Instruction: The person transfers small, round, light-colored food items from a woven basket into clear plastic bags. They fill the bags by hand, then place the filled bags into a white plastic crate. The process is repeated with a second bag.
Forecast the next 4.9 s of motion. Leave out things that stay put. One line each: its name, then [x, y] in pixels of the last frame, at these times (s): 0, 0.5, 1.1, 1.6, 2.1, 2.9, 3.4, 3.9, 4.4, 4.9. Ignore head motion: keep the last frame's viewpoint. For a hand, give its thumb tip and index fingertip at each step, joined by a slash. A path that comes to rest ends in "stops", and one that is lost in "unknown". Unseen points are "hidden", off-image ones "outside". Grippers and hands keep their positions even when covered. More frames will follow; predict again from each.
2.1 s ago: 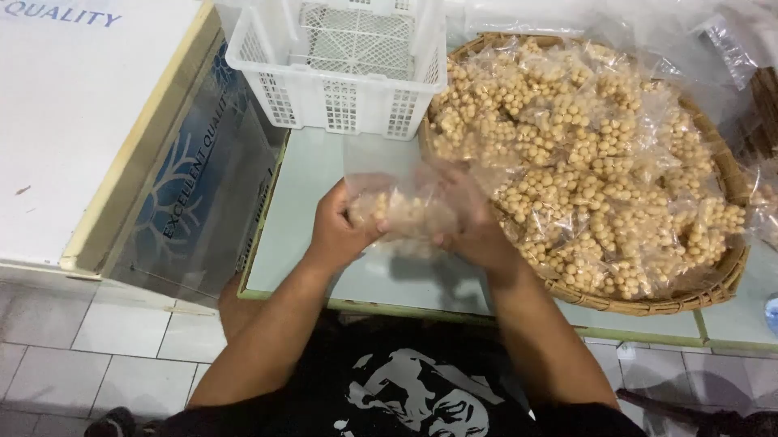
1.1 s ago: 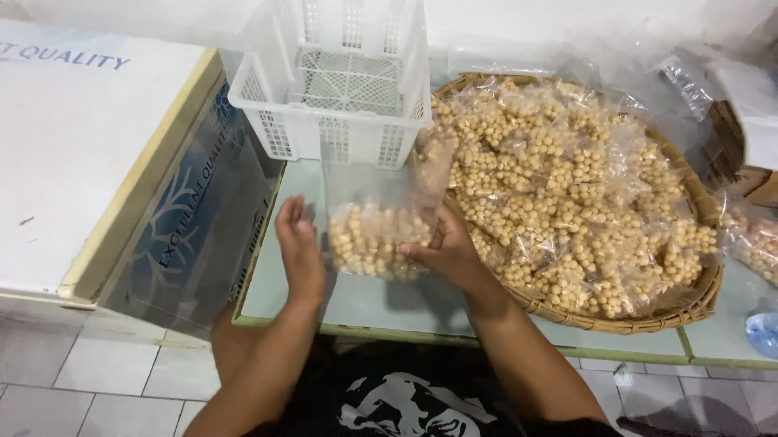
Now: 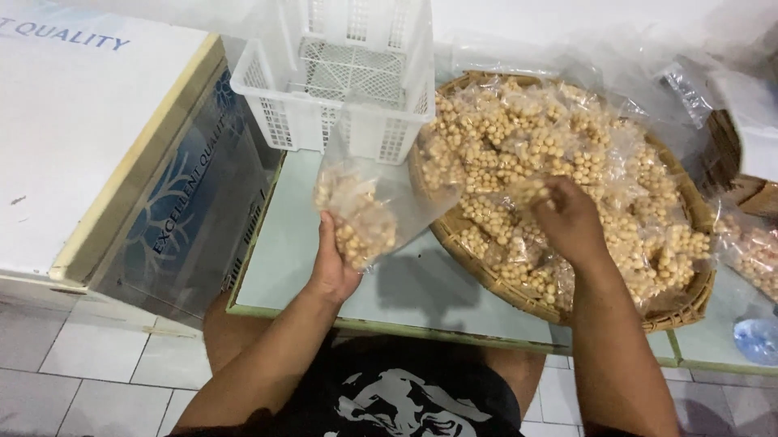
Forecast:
large clear plastic bag of snack packets: [368, 203] [371, 206] [375, 212] [377, 212] [372, 215] [374, 211] [378, 213] [379, 214] [390, 219] [377, 218]
small packet of round snacks: [529, 194] [561, 179] [470, 198] [396, 212] hidden hidden hidden hidden hidden hidden
small packet of round snacks: hidden hidden hidden hidden hidden hidden [489, 215] [480, 209] [494, 151] hidden
left hand: [320, 208]/[358, 202] [324, 206]/[362, 201] [332, 215]/[362, 200] [331, 213]/[362, 200] [328, 211]/[364, 204] [328, 207]/[368, 202] [326, 207]/[365, 203] [327, 207]/[364, 202] [334, 217]/[368, 207] [333, 215]/[369, 205]
right hand: [533, 203]/[534, 182] [575, 183]/[576, 176] [483, 204]/[460, 173] [463, 209]/[438, 197] [443, 225]/[432, 225] [421, 213]/[402, 225] [508, 227]/[507, 212] [494, 223]/[497, 207] [506, 160]/[511, 133] [482, 240]/[419, 217]

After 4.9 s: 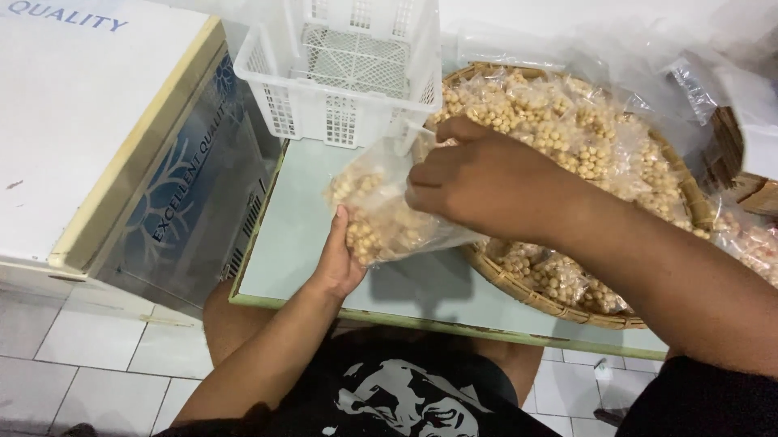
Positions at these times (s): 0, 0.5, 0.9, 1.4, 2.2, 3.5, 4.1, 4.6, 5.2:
large clear plastic bag of snack packets: [384, 209] [386, 213] [386, 212] [388, 211] [386, 193] [395, 206] [389, 213] [395, 202] [392, 197]
small packet of round snacks: hidden hidden hidden hidden hidden [411, 182] [402, 213] hidden hidden
left hand: [340, 205]/[375, 195] [348, 204]/[379, 199] [345, 201]/[380, 201] [357, 224]/[371, 206] [324, 208]/[366, 193] [338, 212]/[373, 203] [340, 210]/[378, 200] [336, 209]/[372, 197] [332, 203]/[369, 197]
right hand: [493, 233]/[431, 208] [435, 243]/[439, 250] [403, 232]/[414, 237] [447, 225]/[442, 225] [487, 192]/[478, 173] [455, 177]/[436, 171] [429, 209]/[451, 221] [484, 161]/[449, 136] [517, 184]/[521, 162]

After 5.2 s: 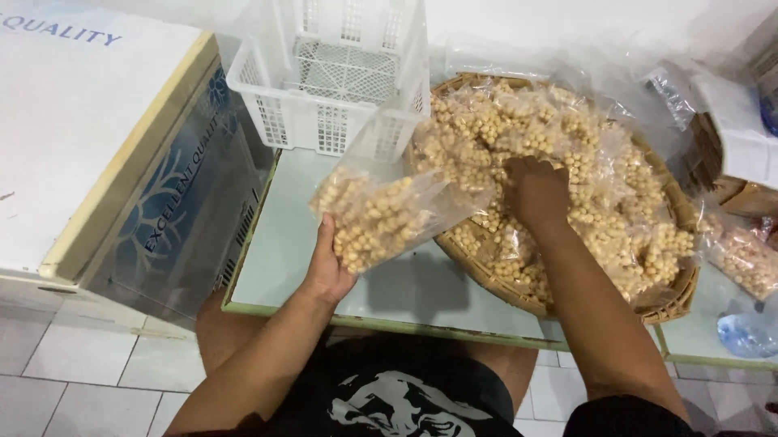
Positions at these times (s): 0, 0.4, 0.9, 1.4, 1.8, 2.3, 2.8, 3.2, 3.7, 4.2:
small packet of round snacks: hidden [542, 151] [518, 146] [392, 186] [370, 196] hidden hidden hidden hidden hidden
right hand: [506, 190]/[509, 169] [557, 164]/[553, 156] [537, 150]/[554, 138] [439, 169]/[413, 178] [419, 192]/[421, 187] [406, 212]/[375, 202] [404, 194]/[367, 186] [471, 156]/[439, 126] [483, 236]/[480, 206] [471, 203]/[482, 181]

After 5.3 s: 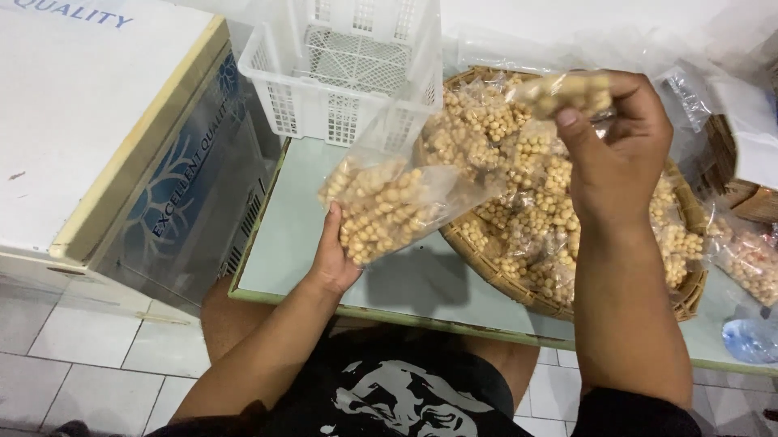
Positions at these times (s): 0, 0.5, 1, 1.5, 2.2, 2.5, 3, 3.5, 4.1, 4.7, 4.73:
small packet of round snacks: [562, 95] [450, 118] [386, 164] [370, 161] [370, 160] [372, 162] hidden hidden hidden hidden hidden
small packet of round snacks: hidden hidden hidden hidden hidden hidden [565, 106] [491, 127] [512, 117] [401, 156] [401, 156]
left hand: [333, 203]/[370, 193] [335, 204]/[369, 196] [335, 205]/[368, 196] [336, 204]/[371, 195] [330, 201]/[370, 200] [333, 197]/[373, 198] [337, 204]/[370, 193] [337, 205]/[373, 195] [338, 206]/[374, 199] [340, 207]/[392, 188] [340, 205]/[388, 193]
right hand: [556, 101]/[581, 97] [462, 123]/[456, 109] [412, 160]/[389, 135] [415, 146]/[428, 157] [480, 176]/[478, 149] [469, 166]/[480, 150] [566, 114]/[583, 95] [491, 138]/[508, 118] [502, 132]/[518, 96] [432, 151]/[423, 147] [431, 156]/[420, 145]

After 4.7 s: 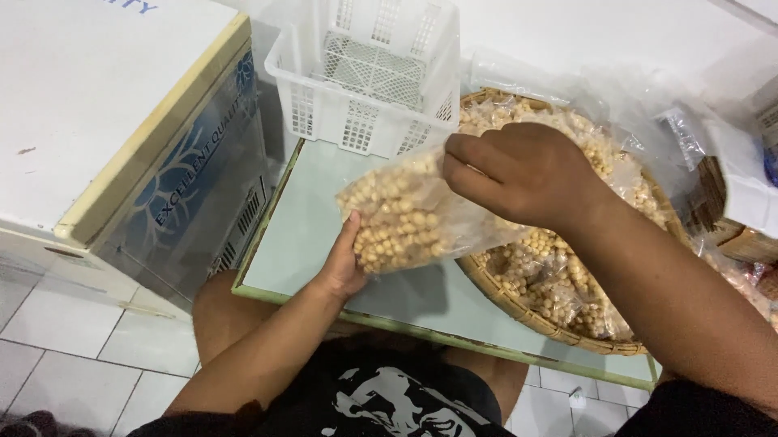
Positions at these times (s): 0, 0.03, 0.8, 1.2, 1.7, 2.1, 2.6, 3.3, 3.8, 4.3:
small packet of round snacks: [428, 165] [428, 165] [421, 176] [408, 175] hidden hidden hidden hidden hidden hidden
left hand: [356, 209]/[405, 196] [355, 207]/[400, 201] [354, 210]/[388, 209] [355, 208]/[387, 203] [356, 210]/[391, 210] [391, 224]/[373, 201] [378, 198]/[393, 173] [386, 190]/[394, 187] stops
right hand: [457, 163]/[452, 158] [455, 167]/[449, 155] [460, 180]/[447, 167] [455, 199]/[425, 187] [448, 161]/[463, 166] [451, 189]/[465, 190] [446, 193]/[441, 194] [432, 202]/[437, 192] [435, 190]/[428, 195] [445, 193]/[442, 192]

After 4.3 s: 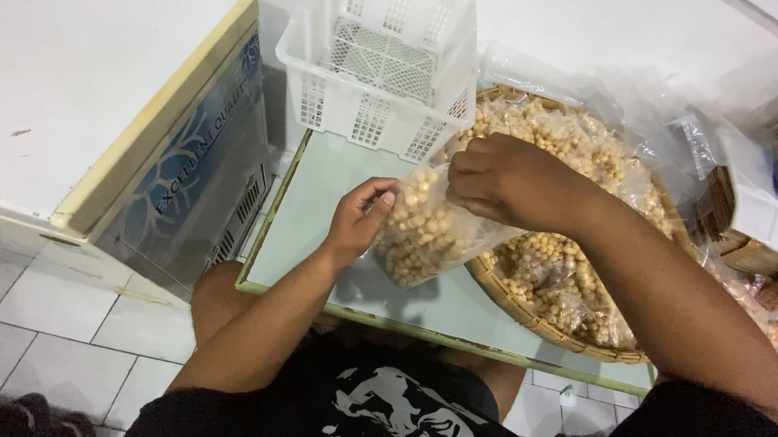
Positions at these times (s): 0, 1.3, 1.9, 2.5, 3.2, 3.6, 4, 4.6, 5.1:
large clear plastic bag of snack packets: [432, 222] [427, 223] [435, 218] [430, 224] [432, 227] [433, 226] [430, 228] [417, 210] [429, 205]
left hand: [390, 193]/[402, 185] [388, 194]/[402, 183] [386, 193]/[399, 178] [387, 194]/[399, 179] [406, 213]/[404, 172] [409, 214]/[405, 175] [413, 226]/[409, 170] [412, 232]/[388, 179] [419, 233]/[401, 176]
right hand: [459, 201]/[455, 200] [461, 222]/[433, 213] [460, 190]/[455, 188] [459, 197]/[430, 201] [442, 199]/[431, 204] [447, 192]/[428, 195] [447, 200]/[416, 211] [553, 187]/[541, 156] [440, 233]/[459, 191]

